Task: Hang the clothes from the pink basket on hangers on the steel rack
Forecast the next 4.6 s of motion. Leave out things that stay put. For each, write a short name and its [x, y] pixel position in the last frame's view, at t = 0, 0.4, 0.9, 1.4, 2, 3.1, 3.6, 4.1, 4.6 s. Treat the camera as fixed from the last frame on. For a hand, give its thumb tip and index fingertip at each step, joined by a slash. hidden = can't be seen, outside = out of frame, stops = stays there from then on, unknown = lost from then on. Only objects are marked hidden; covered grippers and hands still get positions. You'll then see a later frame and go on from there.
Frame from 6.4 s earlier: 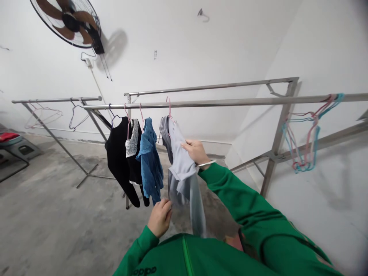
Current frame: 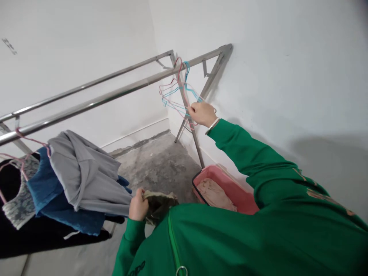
olive khaki shirt: [159, 205] [148, 202] [137, 202] [143, 205] [160, 198] [158, 203] [163, 198] [160, 199] [157, 196]
pink hanger: [177, 94] [176, 112] [161, 188] [160, 193] [165, 180] [154, 181] [156, 181] [153, 178] [148, 183]
left hand: [147, 198]/[146, 191] [130, 190]/[132, 186] [120, 187]/[121, 190] [130, 190]/[132, 190] [145, 189]/[148, 187] [131, 197]/[132, 194] [134, 193]/[135, 191] [134, 191]/[134, 186] [133, 191]/[135, 188]
right hand: [189, 107]/[191, 112] [187, 127]/[193, 134] [172, 184]/[166, 185] [170, 193]/[162, 194] [167, 176]/[166, 176] [183, 178]/[190, 159] [189, 185]/[186, 170] [188, 179]/[183, 167] [185, 178]/[176, 169]

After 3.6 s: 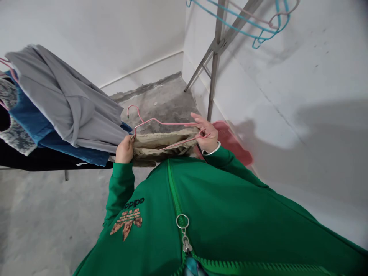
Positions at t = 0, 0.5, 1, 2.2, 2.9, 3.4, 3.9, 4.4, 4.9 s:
olive khaki shirt: [163, 146] [160, 146] [157, 144] [150, 141] [147, 143] [151, 143] [154, 146] [160, 143] [164, 137]
pink hanger: [156, 129] [153, 126] [148, 130] [137, 129] [127, 131] [125, 134] [138, 134] [147, 126] [162, 116]
left hand: [133, 139]/[135, 137] [132, 136]/[133, 132] [131, 137]/[134, 134] [129, 134]/[130, 130] [121, 136]/[122, 132] [119, 137]/[122, 135] [133, 137]/[137, 134] [131, 149]/[133, 142] [126, 144]/[128, 143]
right hand: [193, 135]/[194, 119] [191, 130]/[189, 117] [189, 129]/[181, 118] [178, 126]/[182, 125] [179, 126]/[177, 125] [185, 126]/[181, 127] [175, 134]/[175, 134] [180, 125]/[181, 126] [195, 116]/[193, 118]

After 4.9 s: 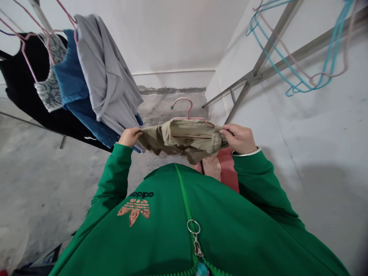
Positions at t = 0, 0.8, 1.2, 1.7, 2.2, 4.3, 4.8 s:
olive khaki shirt: [181, 140] [181, 138] [174, 139] [190, 139] [165, 96] [129, 90] [129, 90]
pink hanger: [188, 119] [178, 116] [173, 114] [179, 89] outside hidden hidden
left hand: [141, 133]/[143, 133] [163, 123]/[164, 118] [156, 119]/[157, 119] [150, 123]/[149, 114] [147, 147]/[151, 145] [190, 171]/[189, 172] [182, 173]/[183, 175]
right hand: [221, 131]/[217, 132] [213, 126]/[209, 128] [220, 134]/[215, 134] [234, 122]/[229, 123] [186, 67]/[183, 76] unknown

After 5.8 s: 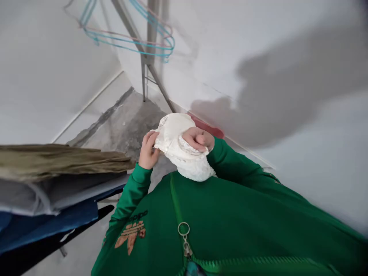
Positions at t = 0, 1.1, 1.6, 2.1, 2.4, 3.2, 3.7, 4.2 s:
white lace top: [181, 146] [138, 166] [145, 169] [138, 178] [143, 172] [132, 169] [146, 167] [157, 164]
pale pink hanger: [124, 32] [124, 32] [124, 32] [103, 14] [88, 2] [158, 151] [151, 160] [153, 152]
left hand: [161, 146]/[158, 134] [98, 180]/[97, 181] [117, 178]/[124, 173] [128, 184]/[124, 175] [129, 176]/[126, 172] [107, 169]/[109, 166] [129, 166]/[132, 164] [138, 163]/[140, 160]
right hand: [198, 136]/[200, 149] [141, 138]/[138, 138] [135, 74]/[134, 67] [136, 19]/[140, 20] [132, 25]/[134, 32] [171, 145]/[171, 151] [152, 159]/[155, 164] [151, 145]/[153, 147]

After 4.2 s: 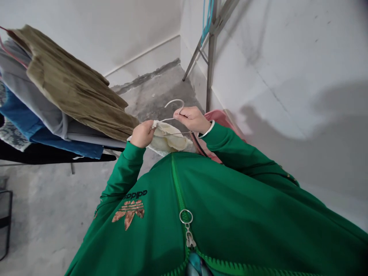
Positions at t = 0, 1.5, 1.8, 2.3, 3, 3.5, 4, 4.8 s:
white lace top: [168, 139] [163, 131] [165, 128] [164, 131] [165, 132] [166, 129] [168, 130] [170, 126]
pale pink hanger: [171, 123] [155, 110] [159, 109] [158, 112] [158, 115] [160, 116] [168, 105] [171, 104]
left hand: [154, 126]/[156, 126] [131, 122]/[132, 123] [137, 119]/[140, 119] [135, 121]/[137, 123] [138, 122]/[140, 122] [143, 123]/[145, 123] [137, 132]/[135, 124] [138, 120]/[139, 121]
right hand: [174, 114]/[174, 118] [192, 115]/[193, 103] [194, 115]/[194, 107] [195, 117]/[198, 109] [194, 116]/[191, 102] [187, 113]/[184, 113] [193, 105]/[191, 107] [197, 105]/[194, 106]

